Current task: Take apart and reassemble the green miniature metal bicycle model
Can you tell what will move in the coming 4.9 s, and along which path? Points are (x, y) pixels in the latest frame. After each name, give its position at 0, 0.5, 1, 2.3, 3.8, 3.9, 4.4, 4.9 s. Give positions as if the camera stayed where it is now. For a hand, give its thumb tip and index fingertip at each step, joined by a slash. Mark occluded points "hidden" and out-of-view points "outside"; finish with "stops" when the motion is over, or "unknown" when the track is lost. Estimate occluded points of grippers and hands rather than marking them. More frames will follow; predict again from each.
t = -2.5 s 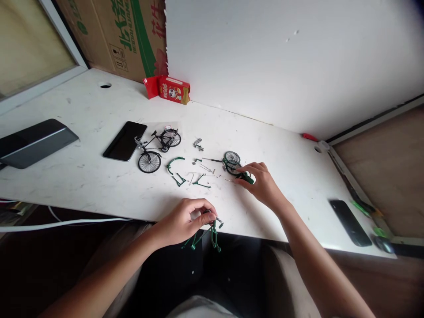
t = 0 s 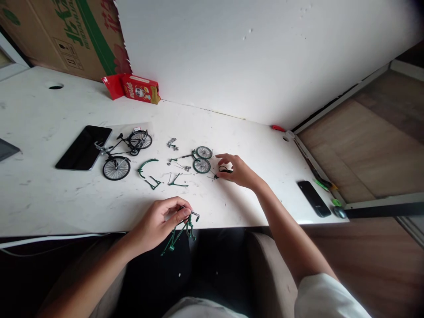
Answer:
green miniature bicycle frame: (180, 231) (180, 232) (179, 232) (176, 234) (179, 213) (182, 207) (211, 189) (213, 193)
small silver crank with black pedal: (195, 216) (195, 215) (194, 215) hidden (192, 193) (194, 190) (211, 175) (209, 178)
left hand: (190, 210)/(190, 213) (191, 210)/(190, 213) (191, 209)/(191, 213) (187, 210)/(190, 213) (187, 190)/(189, 191) (190, 185)/(192, 187) (208, 174)/(211, 175) (207, 176)/(210, 175)
right hand: (217, 173)/(214, 157) (204, 173)/(202, 164) (205, 171)/(203, 161) (203, 166)/(197, 154) (213, 172)/(214, 162) (218, 171)/(219, 162) (239, 172)/(242, 170) (216, 180)/(216, 179)

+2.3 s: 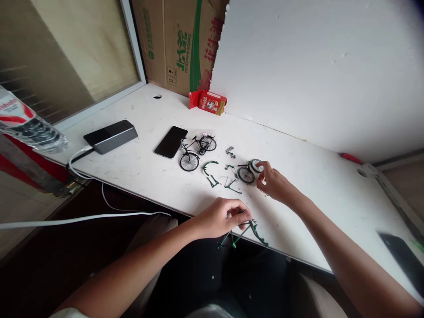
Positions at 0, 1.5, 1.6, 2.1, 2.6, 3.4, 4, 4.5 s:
green miniature bicycle frame: (238, 235) (239, 217) (243, 213) (277, 205) (278, 210) (274, 213) (269, 213) (276, 217)
small silver crank with black pedal: hidden (254, 202) (256, 200) (278, 191) (276, 193) (277, 197) (276, 196) (281, 198)
left hand: (256, 217)/(251, 221) (253, 198)/(248, 200) (256, 194)/(251, 197) (276, 190)/(277, 191) (276, 191)/(274, 191) (279, 195)/(278, 197) (278, 192)/(277, 194) (280, 194)/(283, 196)
right hand: (258, 180)/(254, 167) (279, 188)/(279, 179) (285, 189)/(286, 180) (316, 197)/(320, 196) (283, 197)/(283, 197) (281, 199)/(281, 199) (283, 198)/(280, 198) (287, 200)/(285, 200)

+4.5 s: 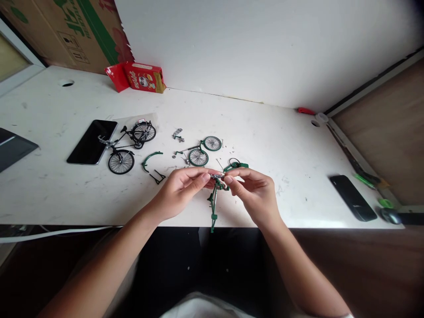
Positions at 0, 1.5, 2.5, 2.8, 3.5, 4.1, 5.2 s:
green miniature bicycle frame: (214, 202) (187, 213) (198, 218) (202, 220) (207, 216) (205, 217) (206, 220)
small silver crank with black pedal: (219, 178) (203, 191) hidden hidden hidden hidden hidden
left hand: (213, 175)/(223, 174) (200, 185)/(200, 189) (203, 190)/(209, 189) (205, 190)/(212, 191) (202, 185)/(210, 193) (201, 183)/(212, 192) (205, 188)/(213, 194)
right hand: (225, 178)/(225, 179) (223, 158)/(220, 161) (207, 190)/(204, 189) (210, 192)/(206, 191) (208, 190)/(207, 191) (207, 189)/(205, 191) (211, 195)/(206, 191)

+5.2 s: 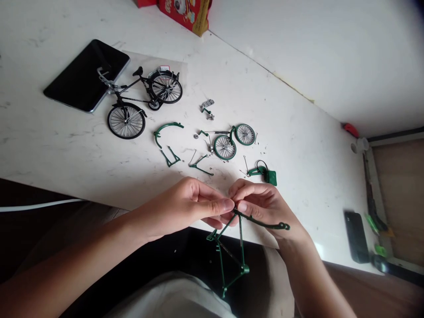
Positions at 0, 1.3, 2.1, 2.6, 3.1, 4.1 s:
small dark-handled screwdriver: (221, 132) (221, 132) (224, 130) (300, 148) (275, 206) (263, 210)
right hand: (238, 208)/(234, 203) (287, 159)/(272, 169) (228, 130)/(221, 133) (325, 142)/(309, 141) (300, 213)/(294, 203) (279, 212)/(279, 206)

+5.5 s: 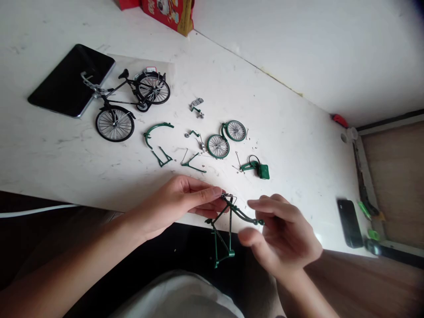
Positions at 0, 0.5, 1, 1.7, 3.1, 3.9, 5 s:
green miniature bicycle frame: (224, 230) (230, 219) (225, 219) (228, 215) (247, 202) (284, 196) (288, 191)
small silver crank with black pedal: (228, 195) (227, 193) (226, 193) (227, 193) (238, 185) (225, 186) (229, 195)
left hand: (227, 189)/(230, 195) (229, 195)/(229, 193) (228, 198)/(226, 192) (223, 197)/(227, 191) (225, 181)/(238, 178) (226, 184)/(221, 182) (225, 188)/(227, 197)
right hand: (234, 230)/(252, 205) (236, 212)/(241, 211) (236, 215)/(234, 217) (240, 211)/(242, 215) (245, 198)/(242, 193) (289, 199)/(280, 178) (243, 186)/(241, 186)

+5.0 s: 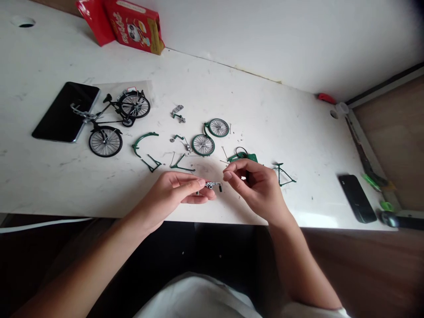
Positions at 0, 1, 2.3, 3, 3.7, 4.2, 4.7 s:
small silver crank with black pedal: (213, 185) (209, 189) (213, 190) (210, 179) (212, 182) (217, 171) (224, 167)
left hand: (208, 179)/(213, 188) (212, 181)/(217, 189) (218, 188)/(218, 191) (209, 176)/(215, 181) (211, 177)/(214, 183) (218, 170)/(217, 170) (222, 171)/(224, 166)
right hand: (226, 175)/(226, 176) (215, 184)/(214, 187) (216, 186)/(216, 186) (217, 192)/(203, 184) (219, 183)/(215, 180) (222, 173)/(221, 170) (230, 170)/(224, 168)

